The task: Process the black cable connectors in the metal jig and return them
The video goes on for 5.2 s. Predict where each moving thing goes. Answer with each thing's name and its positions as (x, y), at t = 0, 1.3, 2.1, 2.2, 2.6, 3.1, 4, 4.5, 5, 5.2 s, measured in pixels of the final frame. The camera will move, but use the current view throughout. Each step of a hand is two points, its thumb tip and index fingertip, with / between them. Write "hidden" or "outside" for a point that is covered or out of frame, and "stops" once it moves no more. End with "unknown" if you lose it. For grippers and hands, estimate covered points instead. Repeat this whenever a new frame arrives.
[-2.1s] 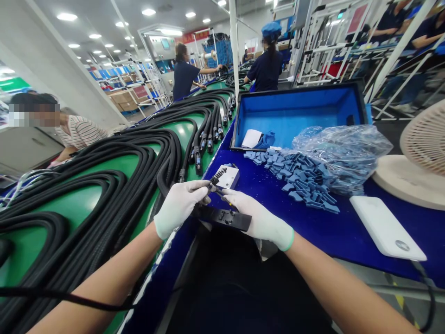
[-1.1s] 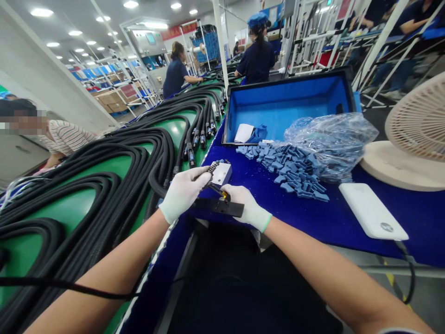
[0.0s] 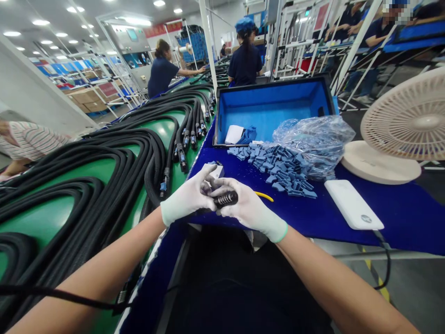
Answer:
yellow and black handled pliers: (257, 196) (257, 196) (257, 196) (257, 196) (257, 196) (257, 196) (247, 195) (213, 193) (213, 195) (215, 196)
black corrugated cable with connector: (209, 195) (188, 149) (175, 157) (160, 162) (77, 306) (77, 306) hidden hidden hidden hidden
black corrugated cable with connector: hidden hidden hidden hidden hidden (69, 270) (184, 228) (191, 211) (196, 212) (198, 210)
small blue plastic clip: hidden (247, 154) (188, 162) (169, 170) (66, 320) (66, 320) hidden hidden hidden hidden
left hand: (220, 205)/(223, 171) (200, 146)/(196, 146) (193, 146)/(191, 143) (169, 146)/(168, 142) (90, 249)/(100, 241) (117, 219)/(111, 222) (186, 216)/(190, 209) (198, 190)/(200, 186) (202, 194)/(203, 186) (211, 182)/(209, 169)
right hand: (225, 211)/(214, 182) (242, 160)/(247, 159) (192, 172)/(202, 175) (193, 175)/(201, 177) (201, 179)/(202, 179) (197, 182)/(196, 180) (245, 210)/(250, 206) (235, 211)/(210, 199) (232, 212)/(212, 201) (228, 208)/(221, 206)

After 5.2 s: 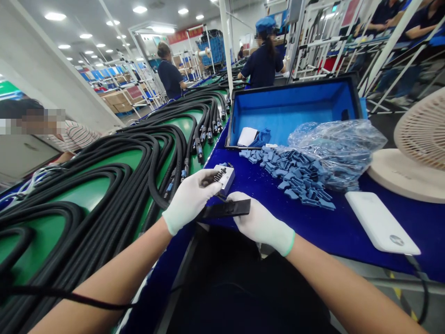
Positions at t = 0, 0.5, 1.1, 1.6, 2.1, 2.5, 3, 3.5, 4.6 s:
yellow and black handled pliers: (224, 198) (230, 200) (264, 199) (264, 199) (264, 199) (264, 199) (264, 199) (264, 199) hidden
black corrugated cable with connector: (207, 211) (214, 209) (222, 201) (227, 201) (209, 203) (187, 161) (200, 155) (198, 158) (132, 258)
small blue plastic clip: hidden hidden hidden hidden hidden hidden (266, 166) (208, 165) (129, 265)
left hand: (220, 184)/(219, 170) (227, 183)/(229, 173) (230, 188)/(234, 174) (236, 208)/(245, 192) (206, 194)/(215, 199) (199, 147)/(196, 144) (210, 148)/(209, 148) (210, 150)/(210, 147) unknown
right hand: (236, 211)/(229, 208) (237, 210)/(232, 209) (245, 212)/(244, 187) (240, 220)/(239, 199) (232, 223)/(231, 203) (281, 172)/(283, 171) (265, 170)/(261, 165) (206, 171)/(213, 173) (204, 186)/(203, 184)

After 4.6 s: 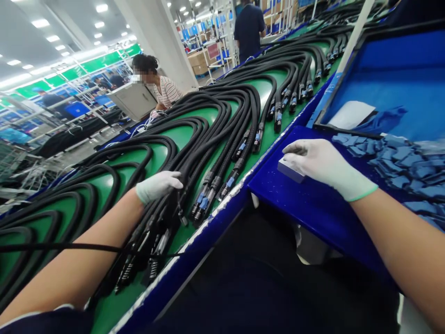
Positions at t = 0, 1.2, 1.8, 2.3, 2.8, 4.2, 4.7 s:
yellow and black handled pliers: hidden (329, 188) (306, 178) (305, 185) (298, 182) (350, 205) (350, 205)
black corrugated cable with connector: hidden (290, 195) (309, 196) (297, 187) (301, 186) (338, 176) (307, 115)
right hand: (284, 159)/(283, 157) (353, 206)/(348, 205) (326, 207)/(313, 203) (324, 201)/(323, 193) (328, 202)/(327, 193) (337, 210)/(343, 182) (400, 174)/(395, 173)

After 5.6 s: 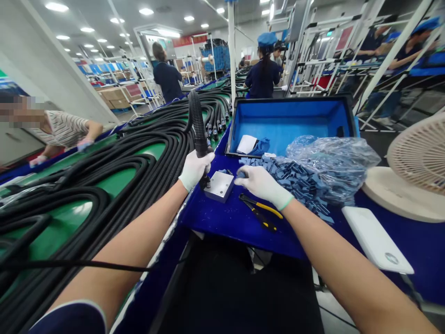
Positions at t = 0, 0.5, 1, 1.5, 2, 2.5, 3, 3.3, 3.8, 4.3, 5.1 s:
yellow and black handled pliers: (259, 210) (259, 210) (259, 210) (259, 210) (259, 210) (259, 210) (259, 210) (250, 206) (219, 206) (236, 208) (290, 217)
black corrugated cable with connector: (203, 161) (202, 163) (107, 253) (116, 274) (116, 274) hidden hidden hidden hidden hidden hidden
black corrugated cable with connector: hidden hidden hidden hidden (64, 306) (87, 258) (183, 249) (189, 240) (204, 229) (210, 221) (222, 211)
small blue plastic clip: (240, 176) (207, 170) (101, 264) (110, 286) (110, 286) hidden hidden hidden hidden hidden hidden
left hand: (214, 155)/(212, 158) (213, 156)/(213, 155) (126, 219)/(127, 217) (112, 267)/(127, 260) (115, 267)/(118, 254) (115, 204)/(115, 199) (187, 228)/(189, 220) (197, 210)/(199, 202) (208, 204)/(208, 195) (226, 193)/(224, 182) (225, 194)/(227, 178)
right hand: (238, 182)/(237, 178) (206, 179)/(212, 181) (213, 184)/(214, 184) (213, 185)/(214, 184) (214, 185)/(213, 183) (157, 282)/(148, 244) (231, 222)/(239, 219) (256, 217)/(257, 218) (236, 232)/(213, 218) (233, 224)/(225, 219) (248, 223)/(245, 195)

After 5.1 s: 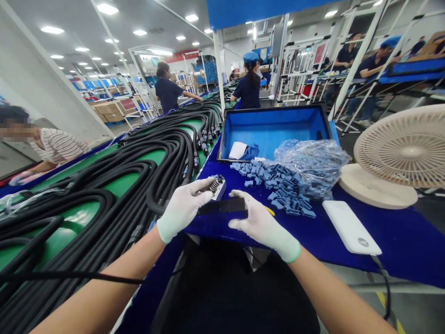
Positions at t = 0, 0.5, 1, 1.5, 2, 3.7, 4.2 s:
yellow and black handled pliers: (266, 210) (266, 210) (266, 210) (266, 210) (266, 210) (266, 210) (244, 206)
black corrugated cable with connector: (206, 205) (213, 210) (206, 206) (186, 164) (194, 170) outside hidden
black corrugated cable with connector: hidden hidden hidden hidden hidden (138, 230) (184, 236)
small blue plastic clip: hidden hidden hidden (243, 178) (208, 180) outside hidden
left hand: (213, 194)/(216, 181) (220, 216)/(227, 209) unknown
right hand: (236, 220)/(232, 195) (222, 226)/(222, 203) (225, 220)/(225, 202) (248, 183)/(248, 180) (213, 183)/(214, 185) (159, 271)/(151, 236) (240, 219)/(247, 213)

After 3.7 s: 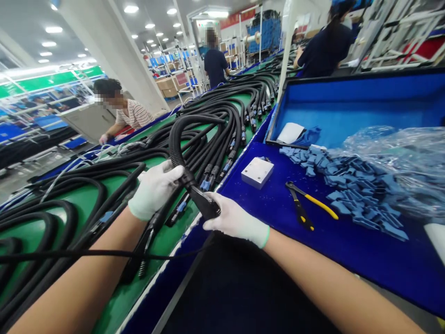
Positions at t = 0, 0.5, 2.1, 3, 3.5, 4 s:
yellow and black handled pliers: (306, 203) (301, 194) (272, 186) (319, 196) stops
black corrugated cable with connector: (193, 189) (234, 206) (258, 187) (280, 185) (253, 193) (249, 137)
right hand: (207, 228)/(202, 197) (288, 207)/(298, 203) (274, 197)/(272, 195) (278, 206)/(280, 188) (271, 209)/(269, 188) (306, 171)/(303, 164)

